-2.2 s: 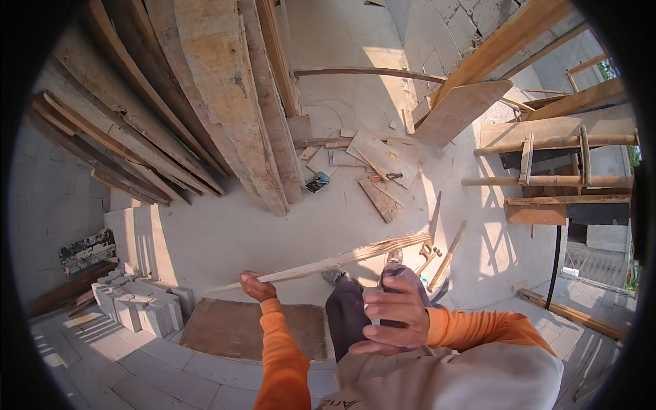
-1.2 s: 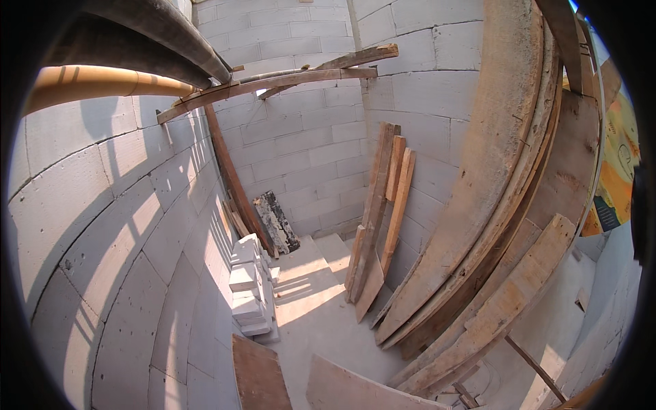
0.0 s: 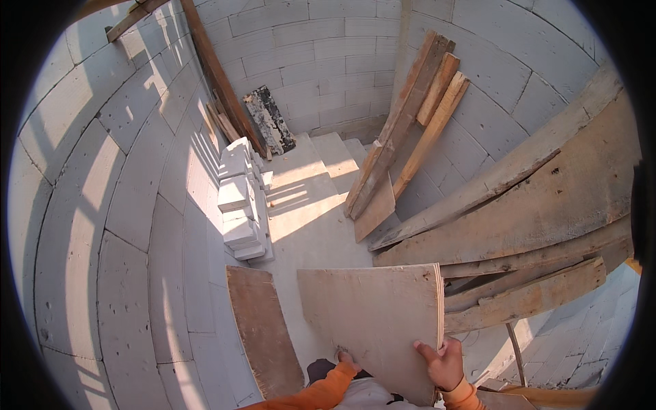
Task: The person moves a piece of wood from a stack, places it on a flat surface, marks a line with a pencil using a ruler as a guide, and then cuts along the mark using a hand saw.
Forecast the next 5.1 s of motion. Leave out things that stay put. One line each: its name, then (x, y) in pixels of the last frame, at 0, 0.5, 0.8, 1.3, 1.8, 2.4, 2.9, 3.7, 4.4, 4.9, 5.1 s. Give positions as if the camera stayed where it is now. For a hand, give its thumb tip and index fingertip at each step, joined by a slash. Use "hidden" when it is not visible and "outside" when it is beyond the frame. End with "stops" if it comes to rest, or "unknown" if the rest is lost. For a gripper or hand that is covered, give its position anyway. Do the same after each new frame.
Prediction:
plain light plywood panel: (374, 323) (368, 224) (310, 136) (320, 50) (350, 72) (361, 76) (371, 73) outside stops
left hand: (346, 343)/(361, 338) (347, 287)/(361, 288) (348, 236)/(362, 241) (273, 216)/(279, 225) (275, 177)/(275, 183) (279, 178)/(277, 182) (280, 174)/(278, 178) (256, 173)/(252, 171) outside outside outside
right hand: (413, 348)/(422, 347) (430, 248)/(439, 250) (389, 152)/(391, 154) (388, 106)/(397, 110) (407, 104)/(416, 95) (414, 107)/(419, 103) (415, 107)/(421, 101) (367, 79)/(370, 67) unknown

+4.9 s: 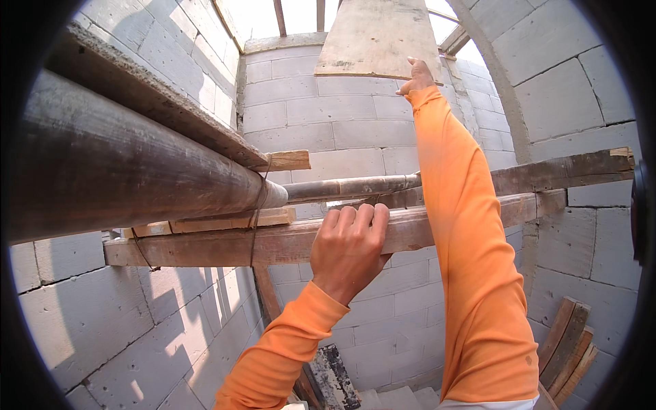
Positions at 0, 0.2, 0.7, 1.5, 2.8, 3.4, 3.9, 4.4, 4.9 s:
dark-stained plywood panel: (379, 36) (382, 35) (404, 25) (445, 45) (543, 313) hidden hidden hidden hidden
left hand: (387, 241)/(378, 214) (385, 239)/(378, 214) (387, 239)/(381, 213) (408, 259)/(386, 198) (472, 352)/(460, 338) unknown
right hand: (409, 55)/(415, 70) (414, 53)/(416, 68) (434, 36)/(431, 42) (491, 67)/(490, 69) outside unknown

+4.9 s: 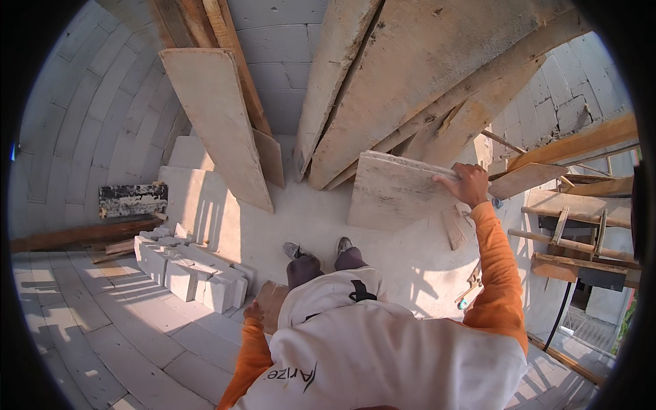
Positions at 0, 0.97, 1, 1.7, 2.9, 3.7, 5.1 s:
plain light plywood panel: (217, 123) (217, 123) (217, 123) (207, 110) (137, 106) (103, 35) hidden
left hand: (255, 296)/(257, 301) (247, 269)/(249, 272) (246, 266)/(249, 270) (191, 256)/(197, 258) (114, 172)/(126, 156) unknown
right hand: (435, 178)/(456, 175) (327, 183)/(334, 166) (309, 183)/(313, 167) (228, 86)/(234, 94) unknown

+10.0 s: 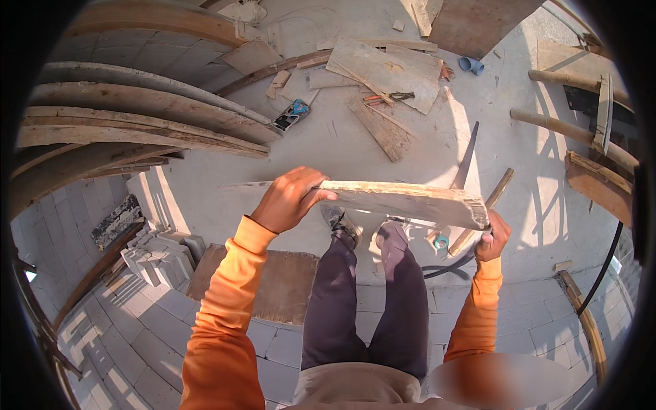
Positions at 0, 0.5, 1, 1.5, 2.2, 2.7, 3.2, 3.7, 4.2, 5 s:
dark-stained plywood panel: (379, 200) (392, 162) (362, 146) (369, 149) (365, 152) (367, 153) (369, 159) (370, 159) (365, 162) (364, 161)
left hand: (330, 195)/(325, 184) (398, 124)/(392, 113) (371, 108)/(366, 101) (367, 103)/(359, 114) (362, 108)/(355, 117) (362, 98)/(347, 92) (375, 103)/(363, 105) (386, 143)/(379, 126) (383, 197)/(395, 190) (381, 201)/(391, 194)
right hand: (483, 234)/(483, 200) (482, 165)/(476, 172) (436, 130)/(438, 146) (442, 133)/(445, 143) (444, 90)/(451, 86) (431, 153)/(433, 155) (434, 154)/(435, 156) (432, 149)/(435, 145) (434, 143)/(431, 142) (399, 185)/(403, 175)

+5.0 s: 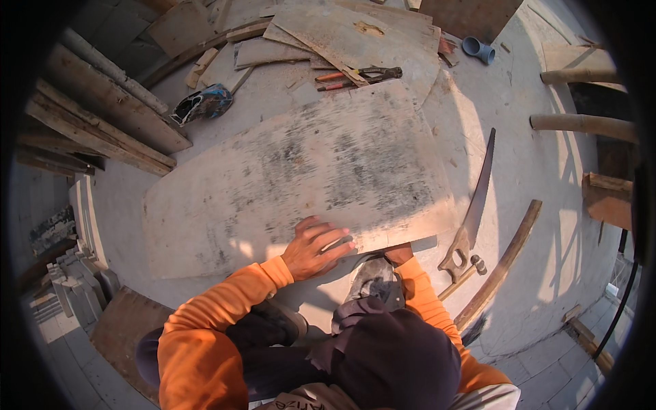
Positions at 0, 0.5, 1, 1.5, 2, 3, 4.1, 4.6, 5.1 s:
dark-stained plywood panel: (302, 179) (311, 176) (340, 174) stops
short wooden batten: (501, 266) (501, 266) (503, 265) (409, 166) (363, 171) (326, 185) (351, 179) (366, 180) (369, 181)
left hand: (333, 260)/(353, 247) (329, 261)/(343, 243) (335, 227)/(342, 209) (370, 142)/(385, 145) (344, 133)/(336, 137) (313, 119)/(302, 122) (348, 114)/(331, 115) (350, 114)/(329, 114) (353, 117)/(340, 123)
right hand: (367, 234)/(374, 218) (448, 278)/(456, 272) (485, 293)/(494, 292) (416, 243)/(419, 225) (378, 243)/(397, 212) (439, 265)/(445, 269) (403, 282)/(409, 272) (363, 280)/(379, 268) (365, 280)/(385, 265)

